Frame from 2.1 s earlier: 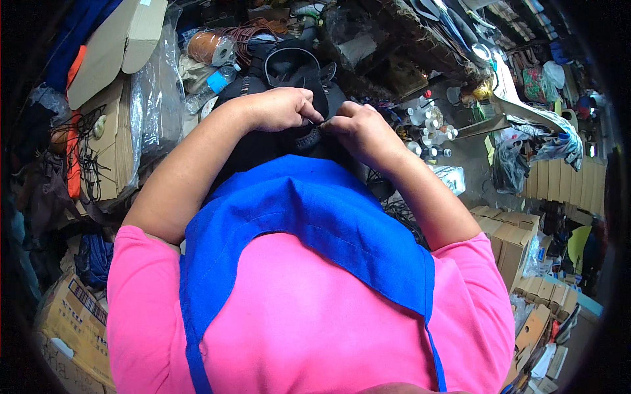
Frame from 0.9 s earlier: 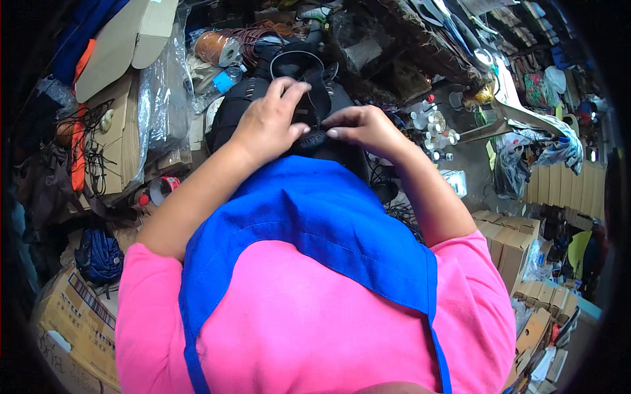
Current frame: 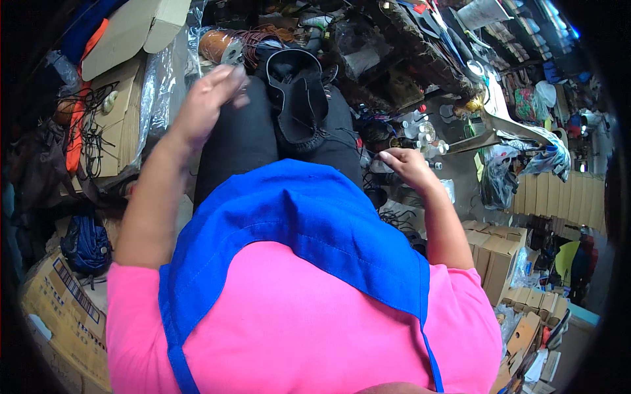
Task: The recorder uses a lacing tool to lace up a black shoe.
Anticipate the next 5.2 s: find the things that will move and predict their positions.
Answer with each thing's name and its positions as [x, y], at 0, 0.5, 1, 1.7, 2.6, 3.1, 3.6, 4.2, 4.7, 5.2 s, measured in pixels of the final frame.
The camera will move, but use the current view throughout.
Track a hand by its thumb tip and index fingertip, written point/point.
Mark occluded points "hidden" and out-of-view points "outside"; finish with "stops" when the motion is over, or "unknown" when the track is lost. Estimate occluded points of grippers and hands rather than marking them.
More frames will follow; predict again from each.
metal lacing needle: hidden hidden hidden hidden [360, 128] [335, 127] [330, 124] [328, 126] [328, 123] [329, 120]
black lacing thread: [340, 135] [284, 120] [288, 119] [295, 119] [338, 130] [332, 130] [329, 128] stops
left hand: [239, 64]/[243, 92] [191, 58]/[184, 89] [187, 63]/[190, 73] [283, 73]/[267, 57] [319, 112]/[318, 101] [315, 116]/[323, 114] [316, 117]/[325, 115] stops
right hand: [381, 156]/[381, 153] [390, 162]/[400, 170] [438, 139]/[445, 132] [342, 113]/[347, 106] [372, 139]/[374, 141] [350, 134]/[342, 123] [350, 133]/[337, 121] [345, 132]/[336, 124] stops

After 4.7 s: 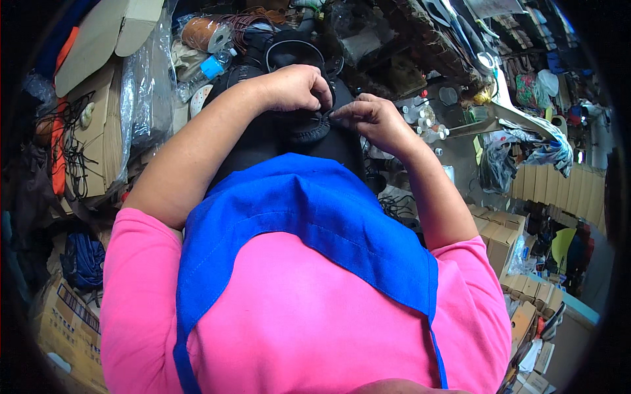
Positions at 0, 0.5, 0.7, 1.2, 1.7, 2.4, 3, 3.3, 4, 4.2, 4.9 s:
metal lacing needle: [327, 116] [328, 114] [327, 116] [328, 118] [327, 118] [325, 121] [324, 119] [324, 119] [321, 122] [322, 122] [313, 118]
black lacing thread: [325, 120] [325, 120] [325, 120] [326, 121] [325, 121] [321, 123] [320, 122] [319, 123] [325, 127] [326, 128] [298, 117]
left hand: [313, 110]/[326, 107] [316, 112]/[326, 109] [317, 110]/[327, 108] [310, 110]/[328, 110] [311, 110]/[328, 109] [310, 113]/[326, 112] [304, 114]/[326, 112] [304, 115]/[326, 113] [305, 120]/[321, 113] [306, 120]/[321, 116] [272, 130]/[284, 119]

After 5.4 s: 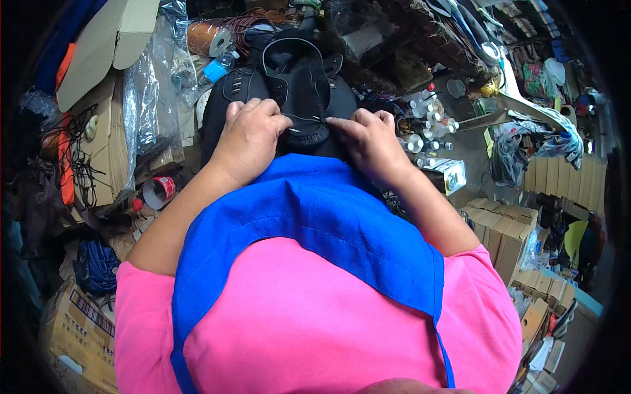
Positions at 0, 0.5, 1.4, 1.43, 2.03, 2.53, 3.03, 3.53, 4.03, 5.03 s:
metal lacing needle: [319, 119] [322, 118] [323, 119] [323, 120] [317, 117] [317, 117] hidden hidden hidden [296, 100]
metal lacing needle: [294, 130] [309, 116] [315, 121] [315, 121] [315, 122] [327, 118] [346, 130] [351, 133] hidden hidden
black lacing thread: [304, 118] [313, 115] [320, 113] [320, 113] [316, 110] [324, 114] [337, 115] [339, 118] [339, 112] [318, 107]
left hand: [279, 132]/[283, 127] [294, 122]/[300, 116] [302, 121]/[307, 116] [300, 122]/[306, 117] [303, 127]/[301, 117] [306, 119]/[304, 115] [304, 119]/[305, 112] [304, 120]/[307, 117] [301, 120]/[306, 117] [278, 104]/[277, 97]
right hand: [347, 138]/[330, 123] [349, 131]/[332, 119] [344, 124]/[328, 117] [345, 125]/[330, 117] [333, 125]/[325, 112] [334, 119]/[336, 117] [354, 131]/[356, 129] [361, 136]/[362, 131] [365, 102]/[361, 90] [359, 68]/[342, 68]

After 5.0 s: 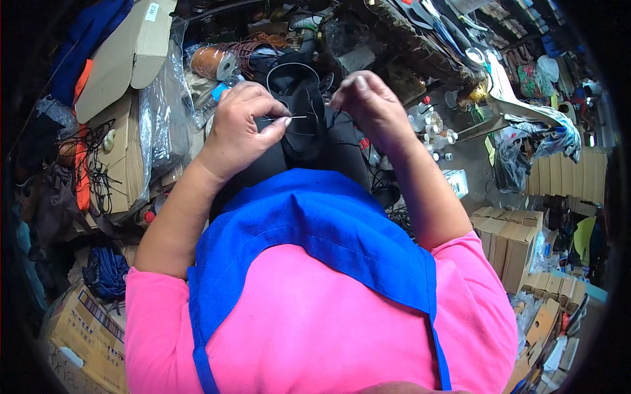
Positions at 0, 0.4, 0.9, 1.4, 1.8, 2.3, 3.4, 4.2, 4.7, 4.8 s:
black leather shoe: [300, 108] [300, 108] [300, 108] [300, 108] [301, 112] [303, 109] [299, 112] [283, 114] stops
metal lacing needle: hidden [314, 96] [327, 106] [338, 115] [346, 121] [331, 132] [320, 135] hidden hidden hidden
black lacing thread: [315, 123] [299, 131] [310, 134] [286, 134] [338, 137] [332, 136] [315, 138] [274, 136] [285, 138] [286, 138]
left hand: [280, 121]/[279, 115] [261, 103]/[261, 88] [270, 91]/[280, 106] [33, 172]/[32, 162] [309, 125]/[318, 104] [315, 131]/[318, 123] [307, 135]/[319, 122] [226, 123]/[222, 132] [209, 91]/[207, 125] [202, 89]/[198, 122]
right hand: [351, 85]/[336, 87] [328, 109]/[326, 110] [341, 115]/[326, 131] [459, 175]/[461, 174] [357, 133]/[351, 119] [340, 137]/[337, 128] [338, 137]/[331, 136] [454, 119]/[431, 93] [398, 152]/[407, 159] [409, 153]/[415, 159]

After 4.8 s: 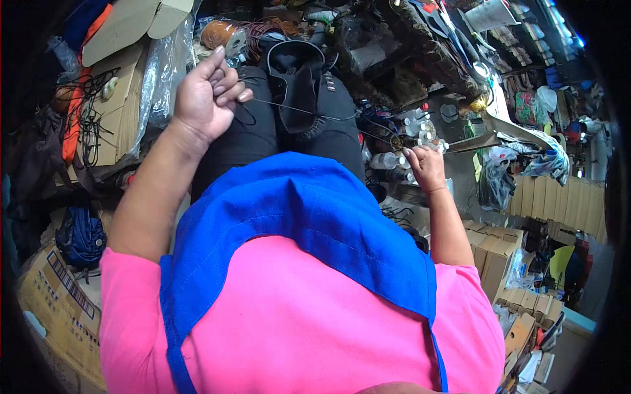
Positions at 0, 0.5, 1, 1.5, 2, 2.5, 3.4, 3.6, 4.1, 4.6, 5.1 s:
black leather shoe: [296, 87] [296, 87] [303, 87] [313, 86] [311, 83] [308, 84] [310, 87] [310, 87] [313, 89] stops
metal lacing needle: hidden hidden hidden hidden hidden [368, 127] [334, 120] [332, 118] [335, 121] [331, 120] [327, 119]
black lacing thread: [296, 109] [303, 103] [292, 97] [296, 100] [259, 83] [344, 122] [329, 123] [327, 121] [337, 127] [335, 126] [317, 115]
left hand: [220, 48]/[208, 79] [217, 36]/[215, 48] [286, 68]/[266, 62] [288, 74]/[275, 63] [333, 116]/[332, 101] [334, 112]/[328, 100] unknown
right hand: [404, 150]/[409, 157] [427, 121]/[428, 108] [324, 112]/[331, 97] [327, 114]/[340, 117] [334, 131]/[348, 135] [369, 138]/[381, 148] [356, 131]/[344, 118] [354, 130]/[341, 117] [350, 127]/[342, 120] [353, 122]/[342, 117] [346, 133]/[338, 121]

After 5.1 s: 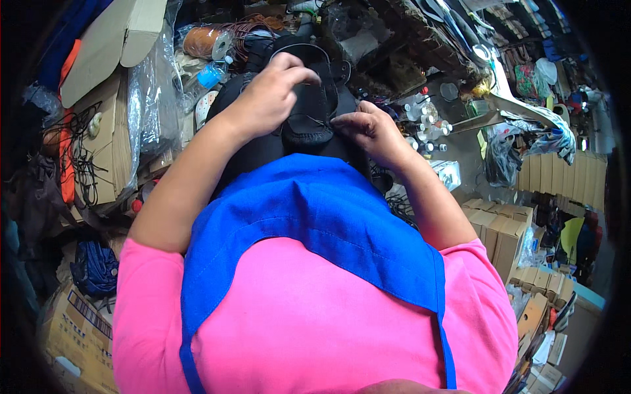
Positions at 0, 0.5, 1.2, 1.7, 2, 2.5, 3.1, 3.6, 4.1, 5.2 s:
black lacing thread: [314, 118] [310, 118] [319, 122] [319, 122] [326, 128] [317, 119] [315, 115] [319, 120] [311, 115] [316, 121]
left hand: [295, 97]/[321, 81] [286, 125]/[289, 120] [295, 125]/[305, 123] [297, 126]/[305, 124] [304, 122]/[309, 117] [299, 125]/[306, 122] [291, 121]/[299, 119] [292, 120]/[308, 115] [285, 127]/[294, 123] [290, 121]/[304, 121]
right hand: [345, 135]/[336, 123] [343, 142]/[331, 127] [357, 127]/[334, 121] [351, 128]/[333, 121] [349, 128]/[331, 121] [346, 133]/[333, 122] [348, 134]/[333, 123] [354, 132]/[334, 123] [353, 138]/[334, 126] [348, 128]/[333, 122]

